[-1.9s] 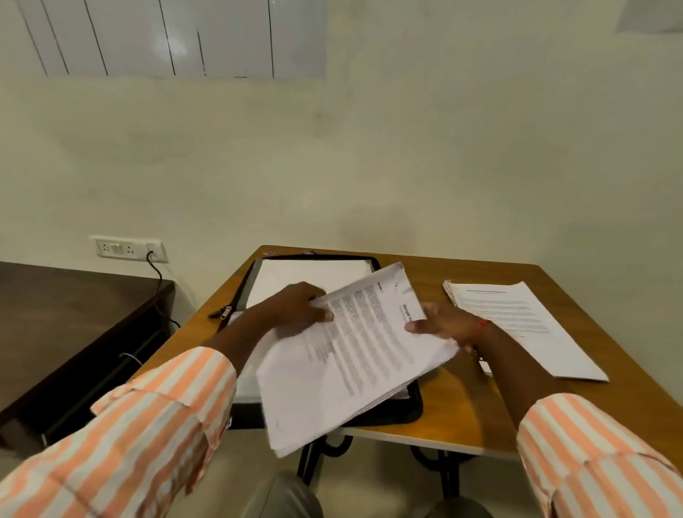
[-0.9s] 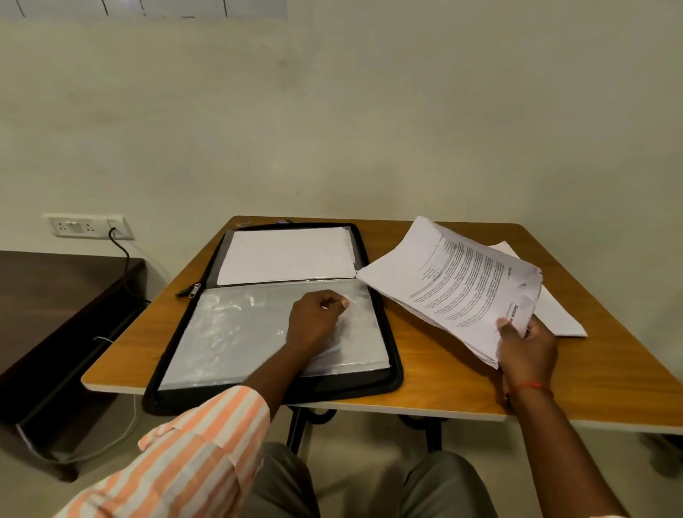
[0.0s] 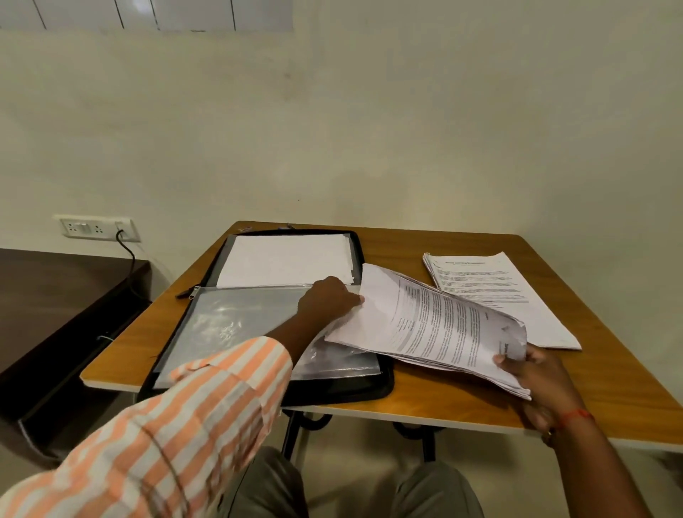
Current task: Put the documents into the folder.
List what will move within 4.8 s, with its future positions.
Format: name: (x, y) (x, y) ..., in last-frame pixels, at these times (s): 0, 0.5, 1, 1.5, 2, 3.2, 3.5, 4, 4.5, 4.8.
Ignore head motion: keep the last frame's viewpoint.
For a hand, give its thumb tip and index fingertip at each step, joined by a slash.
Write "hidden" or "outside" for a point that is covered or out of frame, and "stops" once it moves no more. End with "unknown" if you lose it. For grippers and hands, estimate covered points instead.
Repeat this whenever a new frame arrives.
bundle of printed white papers: (432, 326) (430, 343) (428, 343) (431, 327) (426, 306) (417, 321) (382, 321) (364, 322) (313, 325) (286, 327)
clear plastic folder sleeve: (267, 329) (264, 320) (263, 312) (265, 300) (265, 314) (264, 331) stops
left hand: (363, 298)/(344, 306) (350, 299)/(351, 305) (340, 278)/(338, 282) (341, 266)/(347, 271) (351, 276)/(349, 278) (392, 366)/(367, 318) (389, 359)/(367, 317) (387, 361)/(368, 335) stops
right hand: (492, 357)/(490, 342) (491, 343)/(485, 333) (482, 342)/(473, 328) (490, 317)/(469, 305) (472, 282)/(468, 275) (455, 295)/(456, 288) (428, 295)/(430, 295) (431, 299)/(431, 299) (402, 313)/(394, 317) (375, 311)/(367, 314)

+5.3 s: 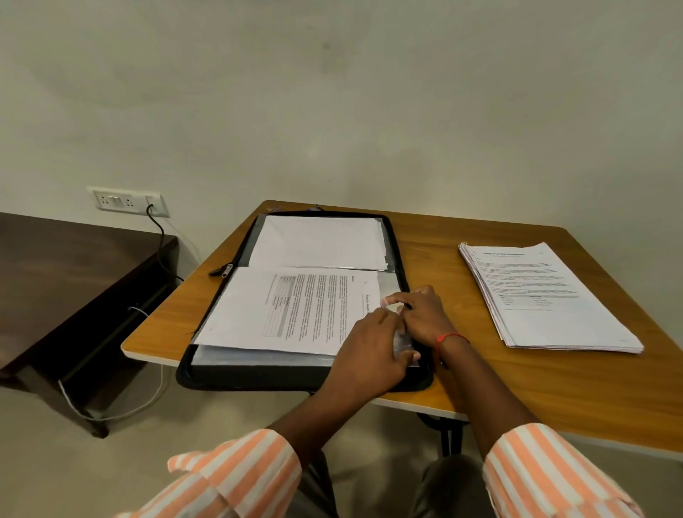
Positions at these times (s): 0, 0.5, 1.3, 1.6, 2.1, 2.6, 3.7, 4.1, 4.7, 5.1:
bundle of printed white papers: (296, 311) (292, 315) (288, 216) (314, 235) stops
bundle of printed white papers: (539, 294) (539, 294) (539, 294) (539, 294) (539, 294) (539, 294) (498, 301) (485, 300) (484, 307) (478, 254)
clear plastic folder sleeve: (304, 315) (305, 310) (298, 225) (317, 239) stops
left hand: (418, 347)/(404, 319) (392, 312)/(397, 306) (354, 277)/(340, 243) (353, 276)/(341, 248) (364, 290)/(353, 279) (396, 330)/(387, 305) (396, 331)/(388, 306) (410, 323)/(400, 301) (446, 292)/(436, 283) (424, 250)/(429, 238)
right hand: (403, 307)/(382, 304) (400, 307)/(396, 277) (401, 271)/(409, 255) (395, 279)/(393, 267) (406, 276)/(403, 269) (459, 275)/(453, 268) (446, 289)/(449, 301) (506, 288)/(541, 280) (512, 298)/(536, 303) (524, 264)/(521, 257)

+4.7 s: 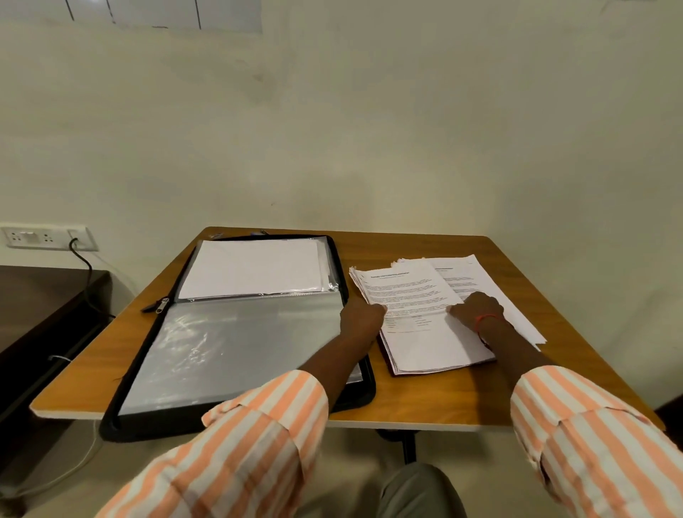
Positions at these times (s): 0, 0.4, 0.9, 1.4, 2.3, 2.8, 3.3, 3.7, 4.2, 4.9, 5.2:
bundle of printed white papers: (422, 316) (409, 268) (372, 259) (358, 254) (344, 284) (342, 275) (430, 276) (433, 278) (434, 288) (420, 314) (420, 320)
left hand: (385, 305)/(377, 297) (360, 268)/(364, 257) (322, 260)/(322, 257) (316, 258)/(310, 249) (293, 273)/(294, 269) (297, 283)/(286, 268) (353, 340)/(334, 331) (321, 307)/(323, 318) (328, 309)/(326, 330) (330, 298)/(328, 312) (347, 318)/(328, 317)
right hand: (446, 305)/(467, 307) (450, 273)/(447, 268) (387, 281)/(392, 264) (399, 259)/(394, 251) (398, 297)/(393, 282) (391, 286)/(393, 276) (462, 307)/(469, 299) (470, 310)/(476, 300) (474, 318)/(478, 306) (471, 341)/(465, 324) (467, 342)/(463, 326)

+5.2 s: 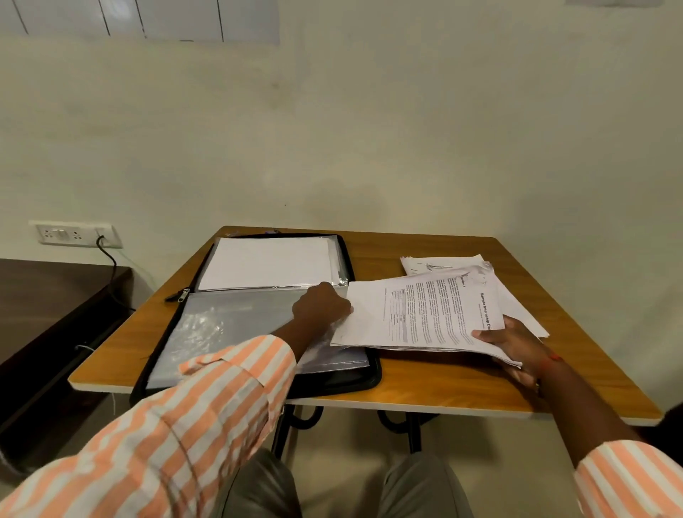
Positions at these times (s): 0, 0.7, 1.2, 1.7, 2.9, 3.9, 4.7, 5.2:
bundle of printed white papers: (425, 312) (421, 300) (419, 294) (417, 309) (313, 322) (246, 324) (243, 304) (248, 239)
clear plastic folder sleeve: (259, 329) (260, 322) (263, 325) (259, 330) (250, 331) (254, 326) (250, 303) (250, 238)
left hand: (356, 310)/(337, 309) (329, 280)/(337, 285) (335, 291)/(335, 302) (349, 307)/(348, 317) (356, 342)/(343, 334) (360, 344)/(345, 335) (344, 306)/(340, 300) (310, 295)/(299, 274)
right hand: (470, 334)/(467, 319) (469, 325)/(465, 307) (470, 320)/(462, 300) (464, 311)/(460, 302) (392, 307)/(387, 305) (357, 323)/(335, 314) (339, 307)/(341, 285) (321, 264)/(339, 237)

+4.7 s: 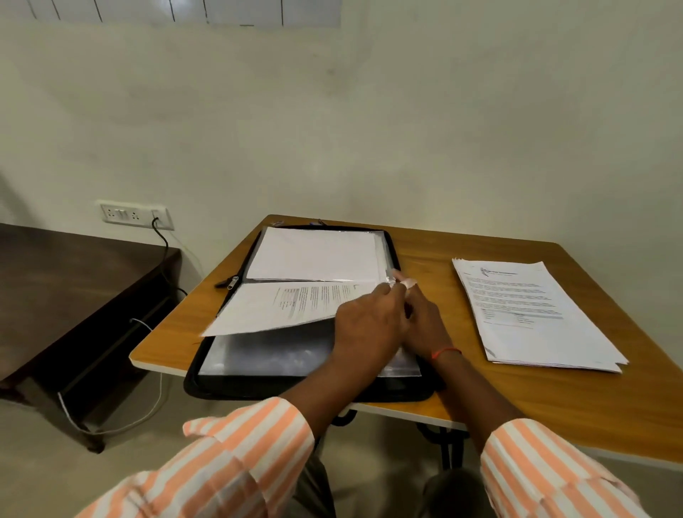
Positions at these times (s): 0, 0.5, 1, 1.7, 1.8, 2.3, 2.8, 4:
bundle of printed white papers: (301, 302) (306, 237) (314, 253) stops
bundle of printed white papers: (528, 313) (528, 313) (528, 313) (531, 309) (533, 308) (470, 309) (448, 318) (407, 254)
clear plastic folder sleeve: (309, 302) (310, 237) (320, 253) stops
left hand: (397, 310)/(394, 303) (358, 293)/(346, 269) (353, 294)/(343, 272) (352, 296)/(343, 294) (352, 296)/(343, 293) (395, 277)/(387, 285) (405, 302)/(406, 296) (362, 255)/(363, 240)
right hand: (389, 308)/(392, 285) (371, 261)/(391, 234) (359, 283)/(357, 271) (472, 295)/(482, 292) (475, 299)/(484, 293) (440, 286)/(428, 287) (462, 301)/(464, 293) (450, 236)/(445, 235)

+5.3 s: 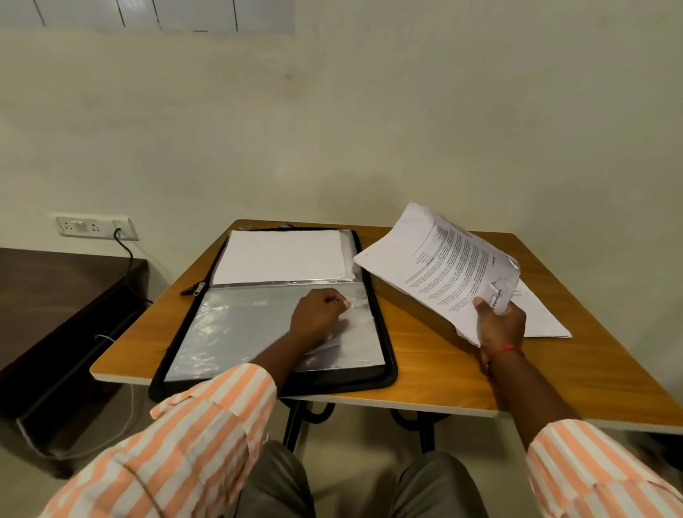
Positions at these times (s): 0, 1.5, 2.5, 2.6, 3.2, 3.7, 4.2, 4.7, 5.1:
bundle of printed white papers: (443, 267) (441, 306) (437, 302) (432, 301) (408, 314) (330, 321) (295, 323) (272, 323) (269, 323)
clear plastic folder sleeve: (274, 329) (276, 323) (274, 316) (273, 315) (273, 328) (271, 328) (272, 325) stops
left hand: (349, 300)/(348, 308) (370, 284)/(344, 300) (343, 277)/(349, 278) (344, 284)/(352, 287) (362, 323)/(359, 305) (360, 323)/(353, 303) (358, 335)/(341, 333) (364, 340)/(348, 338) (366, 346)/(353, 341)
right hand: (476, 300)/(485, 294) (491, 333)/(486, 315) (482, 325)/(475, 305) (478, 324)/(471, 305) (452, 303)/(450, 298) (402, 303)/(399, 302) (380, 306)/(370, 310) (363, 310)/(352, 303) (363, 305)/(354, 302)

